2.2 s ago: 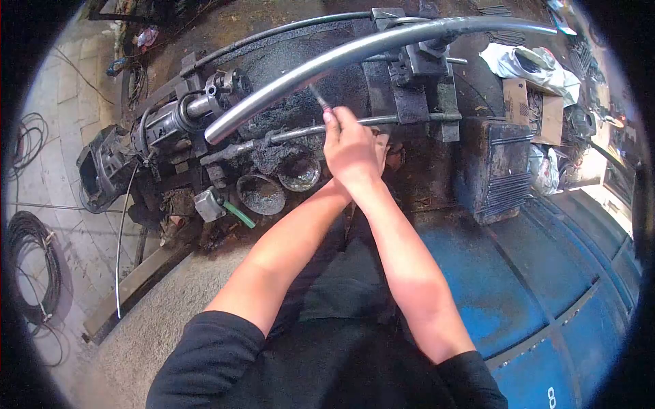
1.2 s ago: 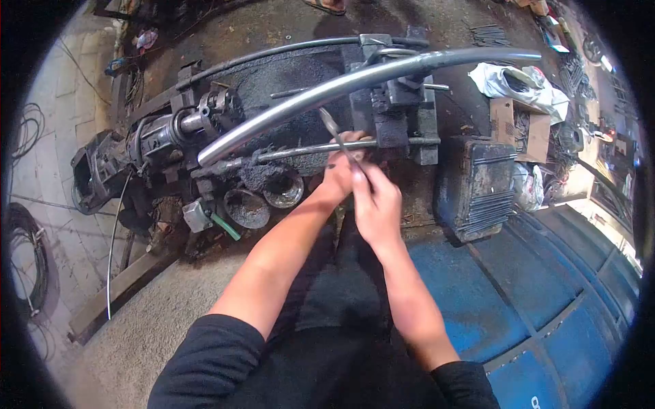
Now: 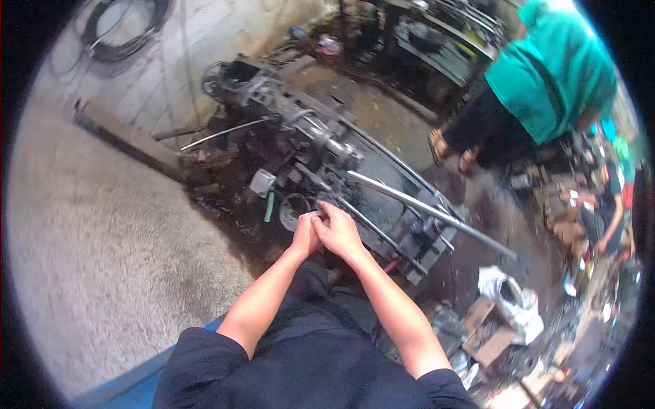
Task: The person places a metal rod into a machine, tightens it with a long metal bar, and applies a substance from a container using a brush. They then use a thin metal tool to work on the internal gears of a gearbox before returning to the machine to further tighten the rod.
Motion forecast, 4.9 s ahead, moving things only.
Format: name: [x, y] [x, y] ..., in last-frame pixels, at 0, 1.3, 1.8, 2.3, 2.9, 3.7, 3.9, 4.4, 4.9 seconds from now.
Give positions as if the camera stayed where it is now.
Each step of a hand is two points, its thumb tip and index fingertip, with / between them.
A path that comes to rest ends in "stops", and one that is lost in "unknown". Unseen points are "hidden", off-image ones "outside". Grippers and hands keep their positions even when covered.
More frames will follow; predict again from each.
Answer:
long thin metal rod: [225, 131] [221, 107] [231, 108] [233, 102] [224, 63] [229, 52] [246, 58] [233, 117] [224, 104]
gearbox pulley wheel: [215, 79] [194, 58] [206, 61] [208, 66] [215, 66] [218, 70] [218, 70] [213, 74] [215, 74]
left hand: [332, 221]/[328, 219] [205, 61]/[204, 55] [217, 67]/[220, 56] [215, 70]/[218, 62] [223, 66]/[226, 61] [222, 66]/[226, 62] [222, 67]/[225, 62] [210, 80]/[210, 70] [212, 72]/[210, 61]
right hand: [318, 217]/[323, 200] [218, 92]/[228, 89] [232, 93]/[243, 87] [223, 104]/[232, 103] [215, 65]/[217, 65] [217, 56]/[220, 58] [240, 60]/[242, 62] [233, 104]/[244, 105] [226, 90]/[236, 88]

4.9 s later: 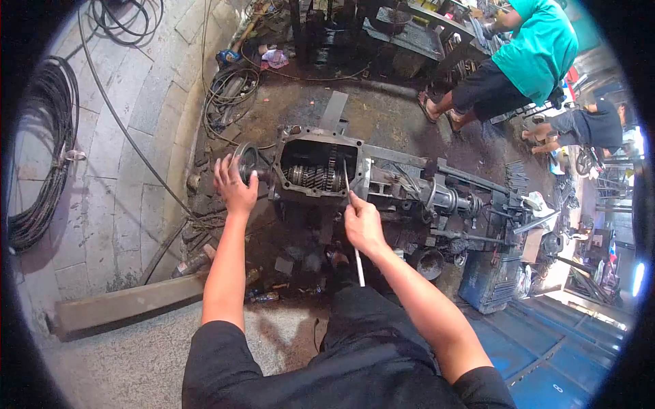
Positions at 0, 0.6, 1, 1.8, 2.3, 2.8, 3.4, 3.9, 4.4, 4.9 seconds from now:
long thin metal rod: [354, 225] [434, 263] [433, 269] [425, 267] [410, 262] stops
green switch lever: [405, 275] [405, 275] [405, 275] [405, 275] [405, 275] [425, 274] hidden hidden hidden [466, 241]
left hand: [252, 172]/[237, 156] [346, 233]/[344, 219] [419, 259]/[429, 245] [426, 269]/[433, 252] [396, 288]/[391, 288] [426, 282]/[418, 279] [464, 205]/[457, 202] [470, 176]/[458, 176] stops
right hand: [350, 206]/[352, 193] [437, 261]/[428, 250] [436, 266]/[428, 255] [439, 259]/[430, 249] [514, 264]/[512, 259] [527, 223]/[534, 204] [529, 220]/[527, 207] [524, 221]/[526, 206] [522, 221]/[522, 206] [521, 220]/[521, 204]

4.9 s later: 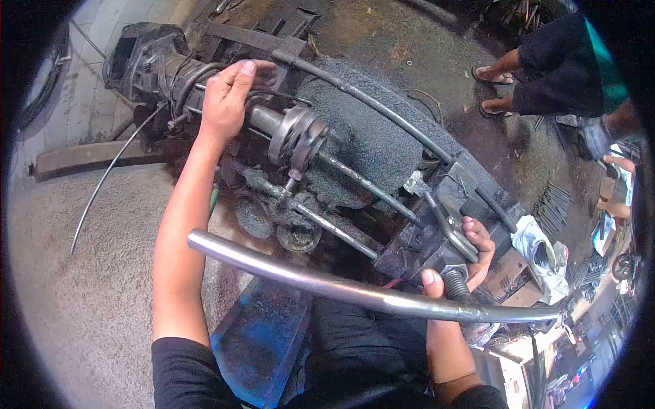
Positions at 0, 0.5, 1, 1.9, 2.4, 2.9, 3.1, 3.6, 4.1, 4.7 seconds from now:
sliding vise with long steel bar handle: [394, 302] [383, 291] [401, 299] [405, 296] outside [365, 363] [363, 365] [354, 396] [378, 387] [375, 381]
green switch lever: [214, 199] [214, 199] [214, 199] hidden hidden [204, 212] stops
left hand: [250, 62]/[271, 66] [252, 62]/[273, 66] [256, 66]/[269, 67] [239, 69]/[245, 62] [204, 260]/[204, 246] [203, 236]/[194, 222] [209, 241]/[195, 222] [217, 249]/[197, 224] [231, 250]/[199, 224] [234, 247]/[199, 220]
right hand: [422, 272]/[472, 233] [415, 266]/[466, 228] [414, 269]/[466, 229] [408, 264]/[459, 231] [412, 404]/[427, 383] [398, 277]/[439, 230] [392, 274]/[439, 233] [357, 315]/[411, 267] [372, 303]/[423, 262] [379, 296]/[429, 255]

